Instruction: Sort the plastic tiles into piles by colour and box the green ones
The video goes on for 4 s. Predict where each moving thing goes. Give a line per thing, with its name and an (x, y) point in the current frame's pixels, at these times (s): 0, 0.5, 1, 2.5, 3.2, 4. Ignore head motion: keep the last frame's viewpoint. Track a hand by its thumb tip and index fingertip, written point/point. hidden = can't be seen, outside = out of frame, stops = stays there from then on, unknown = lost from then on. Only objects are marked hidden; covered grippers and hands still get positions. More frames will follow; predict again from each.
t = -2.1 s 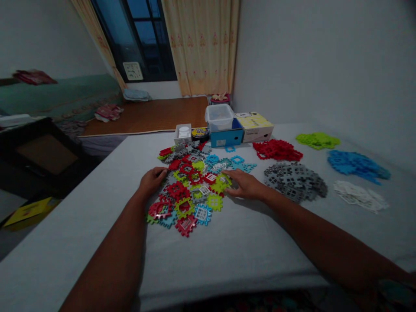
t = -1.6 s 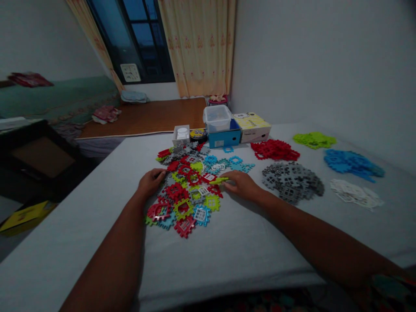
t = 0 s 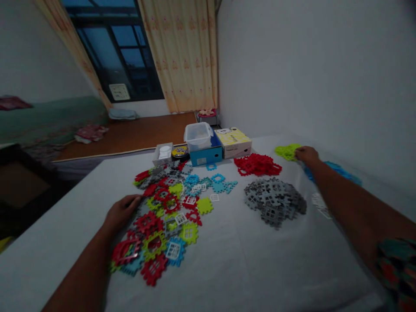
solid lime green tile: (205, 205) (205, 205) (205, 217) (237, 186) hidden hidden
blue frame tile: (218, 179) (218, 179) (218, 179) (218, 179) (218, 179) (213, 194)
left hand: (140, 200)/(141, 200) (134, 197)/(141, 200) (136, 198)/(143, 199) (143, 197)/(148, 197) (148, 197)/(151, 199) (149, 199)/(154, 201)
right hand: (296, 153)/(294, 154) (217, 199)/(210, 191) (208, 226)/(201, 215) (248, 185)/(244, 181) (254, 149)/(251, 147) (209, 202)/(204, 197)

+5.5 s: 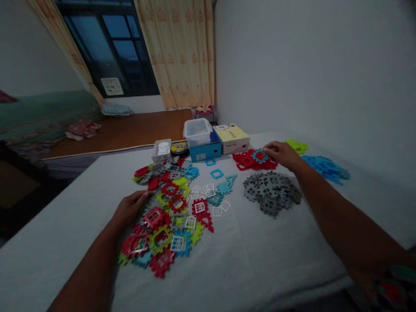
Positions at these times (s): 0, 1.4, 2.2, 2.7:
right hand: (262, 152)/(263, 153) (259, 163)/(255, 160) (220, 191)/(218, 192) (185, 258)/(171, 249)

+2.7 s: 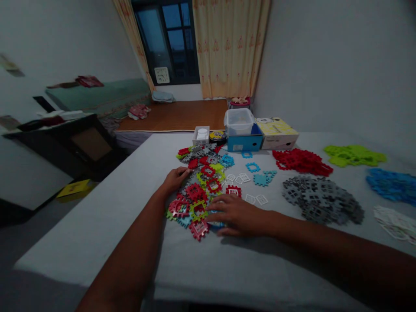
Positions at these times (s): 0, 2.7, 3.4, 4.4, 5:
blue window tile: (216, 222) (234, 183) stops
right hand: (220, 229)/(208, 218) (344, 146)/(345, 143) (309, 170)/(303, 172) (273, 171)/(270, 168) (264, 173)/(259, 169)

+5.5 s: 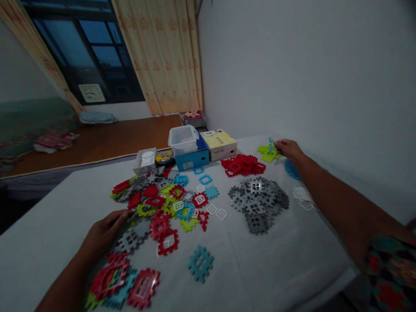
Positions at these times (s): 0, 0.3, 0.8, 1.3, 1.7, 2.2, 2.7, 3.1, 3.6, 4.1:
blue window tile: (185, 211) (185, 211) (185, 211) (185, 211) (185, 211) (192, 212) (188, 233) (195, 202) (223, 188) hidden
teal slotted tile: (201, 263) (201, 263) (201, 263) (201, 263) (201, 263) (201, 263) (201, 263) (201, 263) (201, 272) (200, 252)
solid teal tile: (211, 192) (211, 192) (211, 192) (211, 194) (201, 246) (196, 263) (196, 263) (196, 263) (196, 267) (197, 248)
left hand: (129, 214)/(131, 214) (128, 214)/(132, 214) (131, 214)/(132, 213) (129, 215)/(134, 213) (131, 216)/(136, 214) (131, 216)/(136, 214) (132, 216)/(136, 214) (122, 204)/(129, 198) (196, 309)/(217, 265) (201, 277)/(209, 241)
right hand: (269, 143)/(274, 147) (301, 149)/(304, 153) (290, 147)/(290, 147) (214, 200)/(209, 193) (206, 267)/(192, 243) (193, 209)/(189, 206) (198, 240)/(192, 236) (202, 202)/(198, 202) (230, 187)/(229, 188) (301, 159)/(301, 161)

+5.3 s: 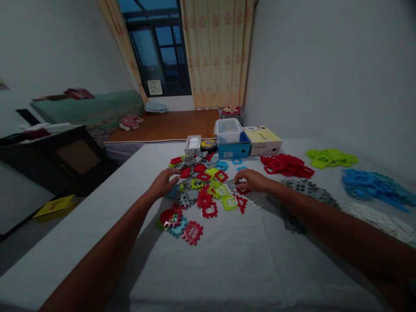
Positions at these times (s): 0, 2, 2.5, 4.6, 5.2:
lime green frame tile: (212, 172) hidden (211, 175) (316, 150) hidden
left hand: (180, 178)/(182, 174) (195, 187)/(197, 182) (193, 184)/(196, 181) (184, 180)/(182, 180) (189, 185)/(189, 186)
right hand: (239, 188)/(236, 187) (300, 146)/(297, 145) (217, 179)/(214, 173) (300, 149)/(297, 146) (224, 188)/(223, 182)

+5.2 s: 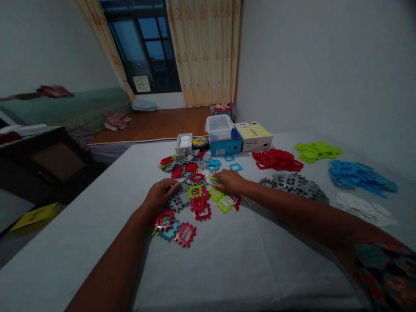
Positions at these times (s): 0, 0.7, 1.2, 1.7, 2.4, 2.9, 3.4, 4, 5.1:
lime green frame tile: (214, 179) (282, 146) (321, 142) hidden hidden hidden hidden hidden hidden
lime green square tile: (226, 205) (226, 205) (226, 205) (225, 204) (236, 178) (310, 147) hidden hidden hidden
right hand: (216, 186)/(215, 180) (286, 142)/(287, 144) (315, 141)/(317, 138) (226, 215)/(218, 200) (239, 171)/(244, 179) (283, 141)/(279, 146) (280, 143)/(280, 141) (218, 194)/(220, 192) (222, 186)/(218, 185)

